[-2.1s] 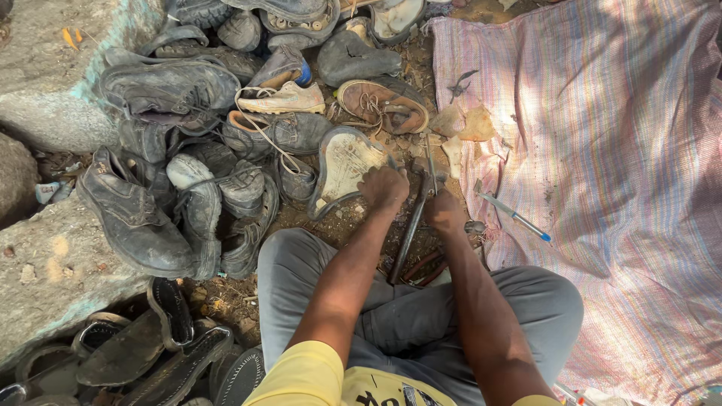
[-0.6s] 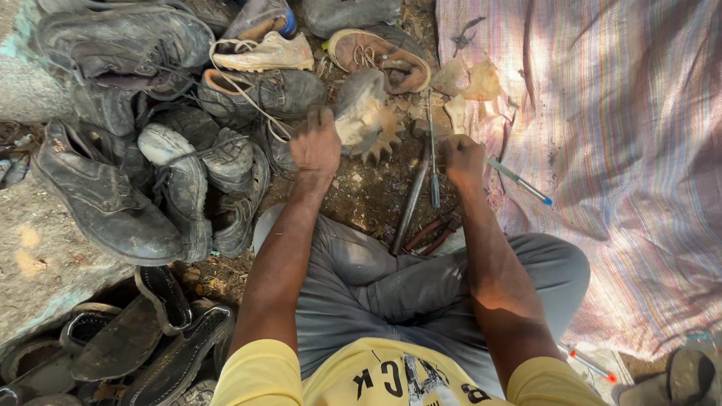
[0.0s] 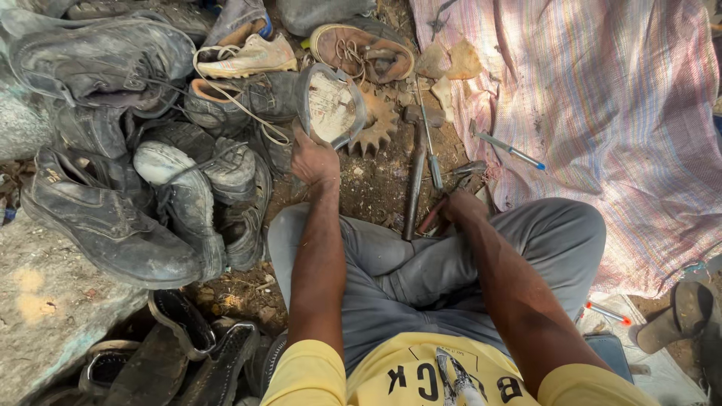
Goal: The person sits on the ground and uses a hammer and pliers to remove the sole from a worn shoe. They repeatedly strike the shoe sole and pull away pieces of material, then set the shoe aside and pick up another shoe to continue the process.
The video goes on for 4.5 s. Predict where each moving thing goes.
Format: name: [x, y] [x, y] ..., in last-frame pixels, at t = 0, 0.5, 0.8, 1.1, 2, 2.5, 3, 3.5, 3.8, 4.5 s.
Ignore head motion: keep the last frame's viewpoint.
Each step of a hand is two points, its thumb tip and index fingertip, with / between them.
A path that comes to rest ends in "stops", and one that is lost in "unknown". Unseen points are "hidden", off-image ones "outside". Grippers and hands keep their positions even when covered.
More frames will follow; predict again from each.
worn grey bicycle saddle with cream foam: [332, 106] [334, 109] [334, 104] [338, 104] [349, 113] [344, 123] [351, 135] [342, 118] [328, 84] [345, 114]
red-handled pliers: [451, 197] [456, 183] [379, 147] [356, 120] [384, 126] [413, 165] [410, 163] [401, 155] [424, 231] [411, 187]
left hand: [313, 132]/[293, 121] [325, 133]/[296, 110] [328, 136]/[300, 107] [332, 137]/[303, 106] [328, 132]/[310, 106] [319, 91]/[299, 85] [361, 106]/[342, 107] [331, 84]/[321, 79] [303, 59]/[287, 71] [315, 117]/[303, 105]
right hand: [444, 210]/[454, 210] [458, 200]/[460, 203] [386, 175]/[377, 150] [368, 154]/[363, 139] [389, 132]/[381, 137] [405, 195]/[407, 195] [413, 182]/[405, 163] [399, 196]/[401, 195] [424, 260]/[431, 259] [407, 210]/[407, 199]

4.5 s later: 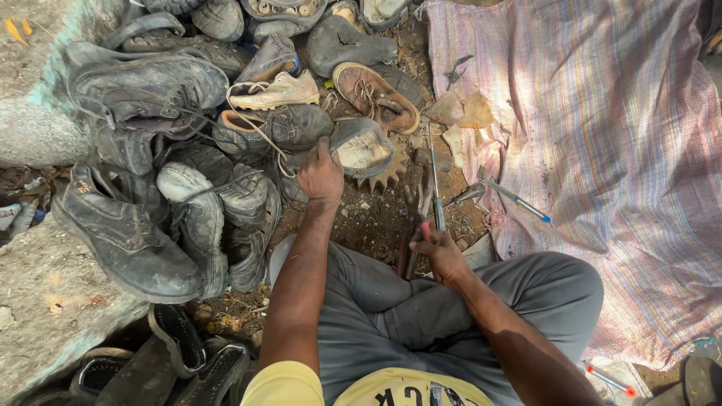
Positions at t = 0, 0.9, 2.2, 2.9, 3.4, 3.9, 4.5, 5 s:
red-handled pliers: [417, 223] [409, 189] [409, 202] [375, 187] [372, 182] [369, 178] [388, 197] [376, 176]
left hand: [333, 148]/[323, 137] [334, 144]/[323, 134] [340, 142]/[326, 138] [340, 149]/[331, 138] [345, 154]/[336, 139] [349, 165]/[344, 144] [341, 149]/[334, 138] [342, 149]/[336, 137]
right hand: [414, 244]/[414, 232] [397, 208]/[404, 200] [410, 222]/[403, 201] [375, 206]/[376, 195] [366, 191]/[368, 184] [370, 176]/[368, 176] [385, 197]/[374, 195] [370, 184]/[369, 177]

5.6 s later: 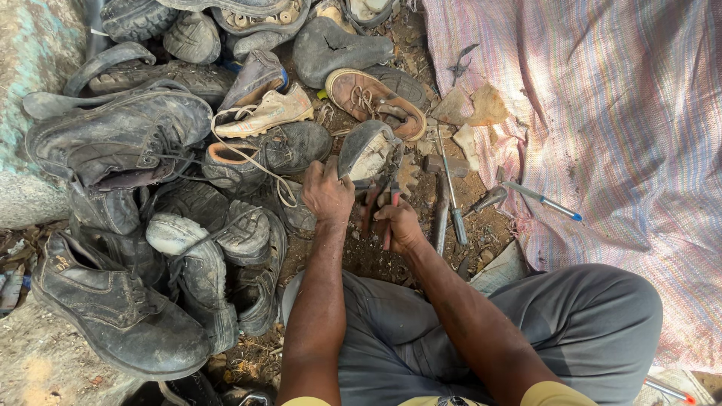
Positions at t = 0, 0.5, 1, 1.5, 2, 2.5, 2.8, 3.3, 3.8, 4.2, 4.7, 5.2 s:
red-handled pliers: [384, 201] [425, 208] [415, 153] [412, 217] [437, 181] [413, 147] [402, 135] [381, 123] [437, 195] [447, 249] [420, 274] [420, 274]
long screwdriver with blue-grey handle: [451, 192] [451, 192] [451, 192] [451, 192] [451, 192] [451, 192] [451, 192] [451, 192] [451, 192] [451, 192] [465, 191] [421, 241]
left hand: [341, 169]/[333, 160] [341, 174]/[336, 159] [344, 173]/[337, 160] [344, 171]/[334, 159] [352, 171]/[348, 155] [352, 163]/[348, 149] [353, 162]/[347, 147] [346, 156]/[341, 149] [345, 155]/[340, 147] [350, 170]/[334, 147] [355, 185]/[340, 165] [358, 180]/[344, 161]
right hand: [379, 213]/[378, 202] [430, 223]/[415, 200] [419, 152]/[402, 141] [413, 220]/[412, 206] [448, 202]/[441, 193] [427, 181]/[435, 168] [431, 169]/[431, 152] [417, 142]/[399, 132] [458, 201]/[432, 198] [452, 248]/[451, 235] [488, 211]/[494, 206] [426, 255]/[431, 242]

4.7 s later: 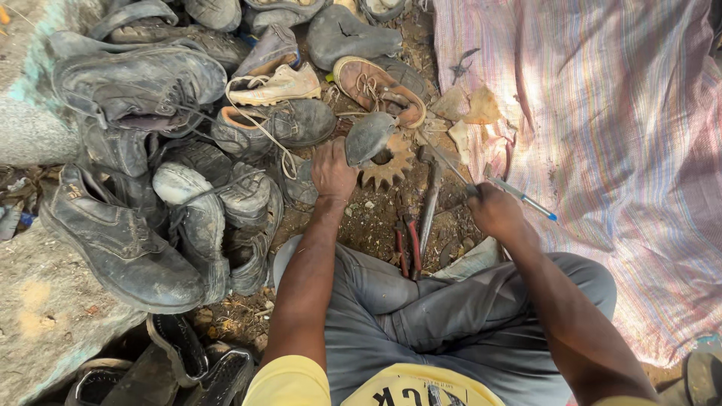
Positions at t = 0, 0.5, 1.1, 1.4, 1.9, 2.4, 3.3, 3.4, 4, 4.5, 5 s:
worn grey bicycle saddle with cream foam: [369, 139] [376, 137] [334, 158] [331, 160] [356, 149] [357, 156] [358, 154] stops
long screwdriver with blue-grey handle: [453, 169] [414, 212] [428, 215] [417, 214] [414, 199] [415, 186] [407, 187] [405, 182] [398, 186] [405, 178] [401, 175]
left hand: [352, 163]/[341, 141] [356, 157]/[345, 135] [352, 178]/[304, 180] [289, 157]/[268, 161] [368, 147]/[347, 124] [352, 135]/[341, 138] [350, 136]/[344, 138] [351, 138]/[344, 137] stops
right hand: [473, 197]/[479, 194] [412, 231]/[418, 221] [413, 223]/[413, 212] [399, 224]/[399, 218] [407, 226]/[411, 212] [419, 231]/[420, 207] [411, 234]/[413, 216] [410, 231]/[413, 215] [420, 237]/[415, 215] [424, 241]/[424, 216] [413, 233]/[413, 207]

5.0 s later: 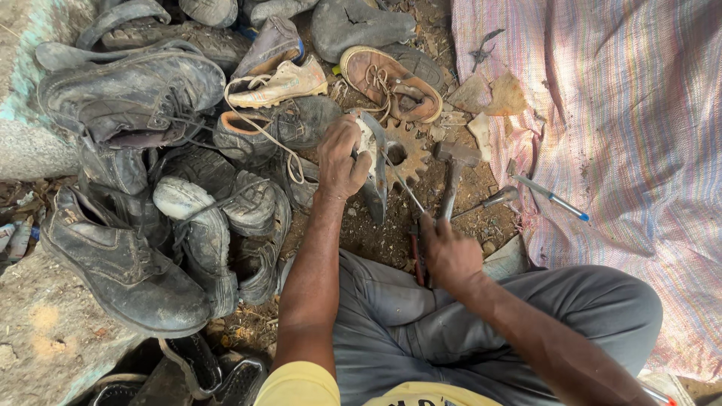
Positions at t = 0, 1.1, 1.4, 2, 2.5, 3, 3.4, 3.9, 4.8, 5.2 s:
worn grey bicycle saddle with cream foam: [370, 158] [369, 165] [370, 163] [369, 168] [370, 163] [376, 163] [390, 163] [395, 150] [387, 170] [394, 170]
long screwdriver with blue-grey handle: [413, 197] [402, 197] [401, 197] [422, 146] [393, 197] [467, 174] [420, 192] [417, 163] [410, 183] [417, 147]
left hand: [361, 150]/[354, 147] [364, 154]/[358, 151] [360, 153]/[352, 151] [365, 155]/[360, 142] [353, 156]/[350, 152] [354, 158]/[351, 154] [378, 162]/[371, 166] [385, 161]/[382, 165] [393, 183]/[383, 192] [386, 191]/[377, 197]
right hand: [430, 243]/[430, 214] [416, 236]/[413, 210] [413, 212]/[409, 204] [423, 139]/[414, 148] [394, 219]/[400, 224] [466, 178]/[473, 168] [433, 232]/[438, 199] [430, 199]/[431, 196] [420, 228]/[427, 206] [444, 158]/[445, 161]

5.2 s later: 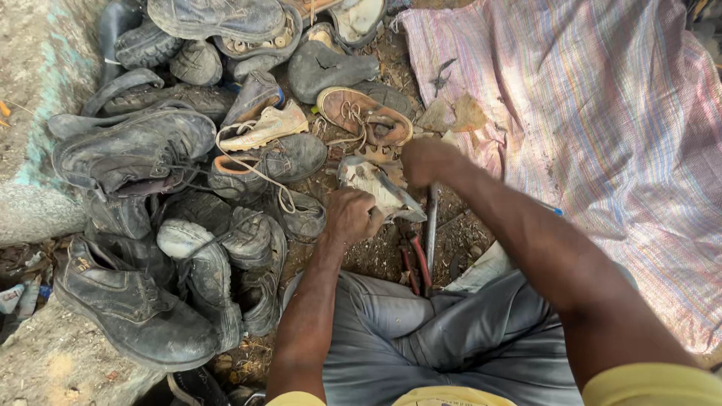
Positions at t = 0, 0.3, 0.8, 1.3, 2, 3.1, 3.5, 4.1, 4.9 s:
worn grey bicycle saddle with cream foam: [377, 188] [374, 196] [355, 194] [335, 192] [339, 179] [336, 145] [330, 128] [327, 153] [348, 152]
long screwdriver with blue-grey handle: [395, 165] [438, 123] [416, 163] [410, 167] [412, 203] [409, 140] [407, 116] [408, 174] [420, 213]
left hand: [372, 209]/[365, 215] [362, 220]/[358, 223] [324, 213]/[298, 179] [292, 200]/[289, 185] [278, 151]/[262, 150] [331, 185]/[332, 198] [317, 154]/[317, 167] [313, 146]/[302, 152] [329, 138]/[309, 146]
right hand: [421, 171]/[422, 173] [437, 125]/[436, 131] [438, 163]/[432, 162] [435, 174]/[424, 161] [417, 215]/[424, 221] [415, 180]/[419, 181] [427, 123]/[424, 118] [436, 169]/[434, 165] [439, 228]/[450, 229]

